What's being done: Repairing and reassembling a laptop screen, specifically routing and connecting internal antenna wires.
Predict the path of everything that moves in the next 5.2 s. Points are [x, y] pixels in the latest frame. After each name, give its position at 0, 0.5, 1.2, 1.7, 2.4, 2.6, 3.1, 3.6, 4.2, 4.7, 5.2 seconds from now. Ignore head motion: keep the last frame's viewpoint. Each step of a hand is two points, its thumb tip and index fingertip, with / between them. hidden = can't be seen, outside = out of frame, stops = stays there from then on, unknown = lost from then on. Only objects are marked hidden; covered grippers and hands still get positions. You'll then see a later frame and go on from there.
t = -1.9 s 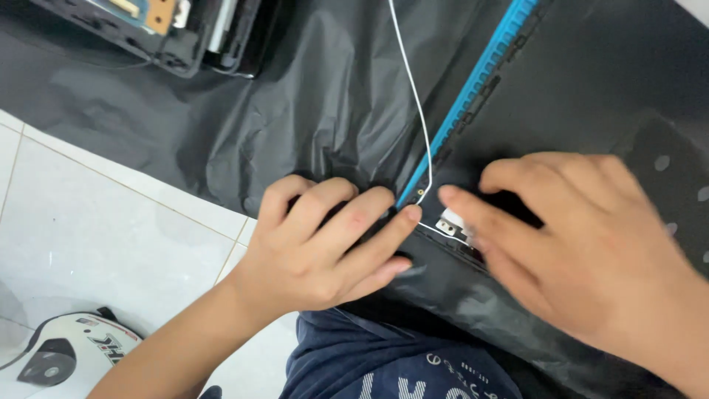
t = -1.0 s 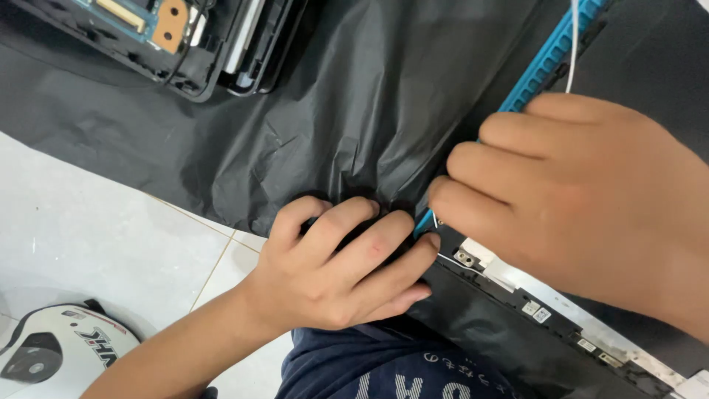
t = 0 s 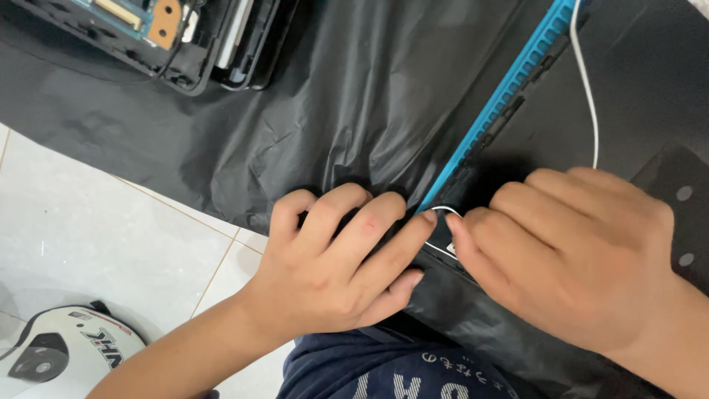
long white antenna wire: [595, 139] [500, 211] [510, 171] [512, 169] [554, 157] [555, 154] [564, 152] [615, 133] [617, 130] [638, 118] [630, 111]
left hand: [410, 266]/[424, 212] [420, 273]/[425, 214] [433, 308]/[436, 225] [440, 285]/[438, 212] [428, 285]/[467, 191] [463, 324]/[462, 194] [470, 305]/[463, 221] [467, 298]/[502, 171] [473, 291]/[493, 180] [471, 286]/[525, 164] [489, 279]/[505, 174]
right hand: [458, 225]/[489, 233] [451, 227]/[492, 224] [468, 183]/[486, 170] [471, 177]/[487, 173] [503, 161]/[524, 151] [503, 161]/[525, 153] [507, 159]/[528, 147] [541, 128]/[560, 128] [543, 121]/[570, 119] [557, 120]/[584, 114] [558, 111]/[594, 110]

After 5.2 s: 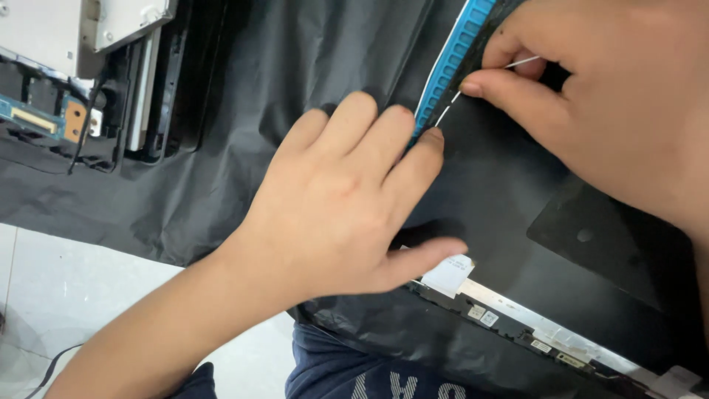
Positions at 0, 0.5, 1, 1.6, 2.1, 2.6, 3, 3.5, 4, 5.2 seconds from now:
long white antenna wire: [521, 62] [551, 40] [567, 17] outside outside outside outside outside outside outside
left hand: [449, 246]/[431, 142] [443, 222]/[449, 108] [438, 229]/[455, 105] [463, 175]/[490, 48] [456, 181]/[500, 27] [459, 187]/[492, 37] [458, 191]/[481, 31] [461, 197]/[479, 34] [456, 213]/[515, 79] [446, 265]/[473, 73]
right hand: [470, 80]/[501, 71] [484, 61]/[500, 53] [495, 38]/[516, 25] outside outside outside outside outside outside outside

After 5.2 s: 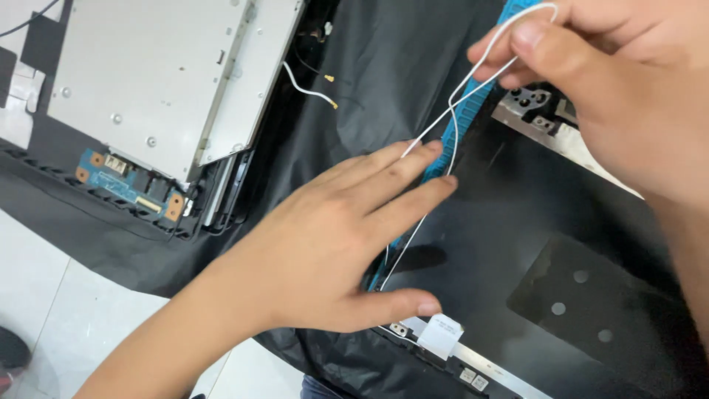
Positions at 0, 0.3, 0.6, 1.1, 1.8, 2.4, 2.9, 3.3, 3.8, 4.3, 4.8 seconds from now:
long white antenna wire: [493, 50] [481, 79] [564, 98] [497, 84] [576, 179] [463, 125] [470, 148] [543, 96] [659, 52] outside outside
left hand: [431, 307]/[442, 184] [379, 236]/[404, 182] [410, 228]/[426, 189] [366, 151]/[369, 138] [485, 161]/[535, 136] [409, 227]/[435, 182] [418, 229]/[435, 177] [429, 243]/[437, 171] [435, 242]/[436, 172] [439, 239]/[440, 173] [432, 243]/[435, 168]
right hand: [529, 22]/[499, 50] [507, 56]/[481, 63] [626, 33]/[565, 51] [532, 150]/[514, 116] [598, 29]/[605, 27] [489, 163]/[472, 146] [485, 139]/[497, 133] [618, 70]/[619, 31] unknown

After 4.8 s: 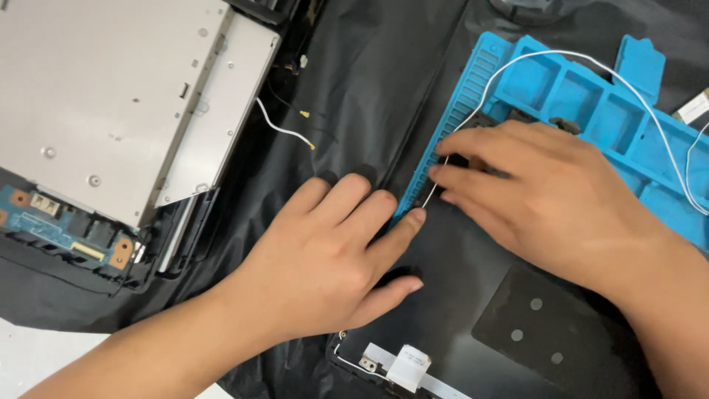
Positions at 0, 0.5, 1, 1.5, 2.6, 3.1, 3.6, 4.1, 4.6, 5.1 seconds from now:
long white antenna wire: [532, 54] [534, 61] [532, 62] [527, 64] [468, 137] [434, 192] [426, 210] [423, 208] [437, 184] [451, 168]
left hand: [410, 289]/[413, 215] [410, 285]/[404, 234] [404, 285]/[405, 231] [405, 285]/[405, 233] [410, 282]/[397, 239] [410, 280]/[401, 235] [409, 279]/[407, 228] [407, 279]/[407, 230] [407, 292]/[420, 207] [411, 298]/[431, 195]
right hand: [459, 203]/[442, 178] [466, 201]/[448, 178] [485, 165]/[454, 142] [477, 151]/[459, 144] [478, 144]/[474, 126] [466, 180]/[448, 162] [442, 217]/[452, 198] [437, 206]/[453, 193] [453, 175]/[468, 159] [464, 159]/[467, 147]

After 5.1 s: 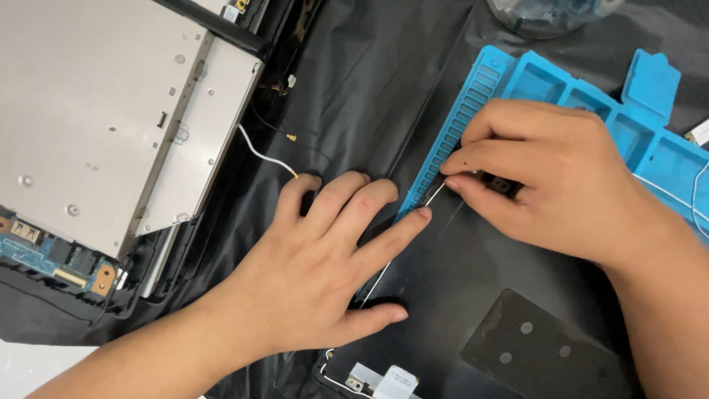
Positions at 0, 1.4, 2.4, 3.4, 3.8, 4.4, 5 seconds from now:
long white antenna wire: [440, 188] [504, 146] [515, 144] [517, 154] [501, 161] [504, 169] [486, 164]
left hand: [400, 317]/[420, 216] [412, 319]/[435, 208] [449, 264]/[460, 175] [453, 270]/[461, 164] [454, 270]/[455, 164] [454, 270]/[464, 162] [456, 269]/[476, 198]
right hand: [454, 179]/[456, 167] [468, 159]/[471, 148] [483, 154]/[477, 144] [513, 168]/[505, 155] [506, 179]/[500, 153] [504, 182]/[488, 170] [494, 178]/[489, 167]

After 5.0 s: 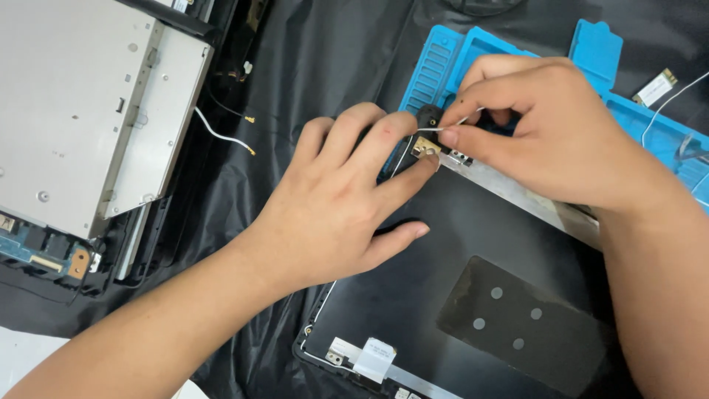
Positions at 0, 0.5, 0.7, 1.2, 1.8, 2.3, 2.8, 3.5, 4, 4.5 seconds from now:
left hand: [418, 231]/[428, 160] [414, 233]/[423, 160] [412, 232]/[423, 162] [410, 235]/[419, 163] [411, 243]/[424, 163] [414, 254]/[433, 162] [415, 253]/[425, 152] [413, 251]/[423, 149] stops
right hand: [448, 143]/[444, 133] [443, 128]/[447, 120] [451, 140]/[448, 132] [466, 146]/[461, 135] [464, 152]/[457, 144] [466, 154]/[459, 146] [467, 155]/[461, 146] [457, 148]/[459, 133] [456, 125]/[462, 119] [452, 135]/[452, 130]

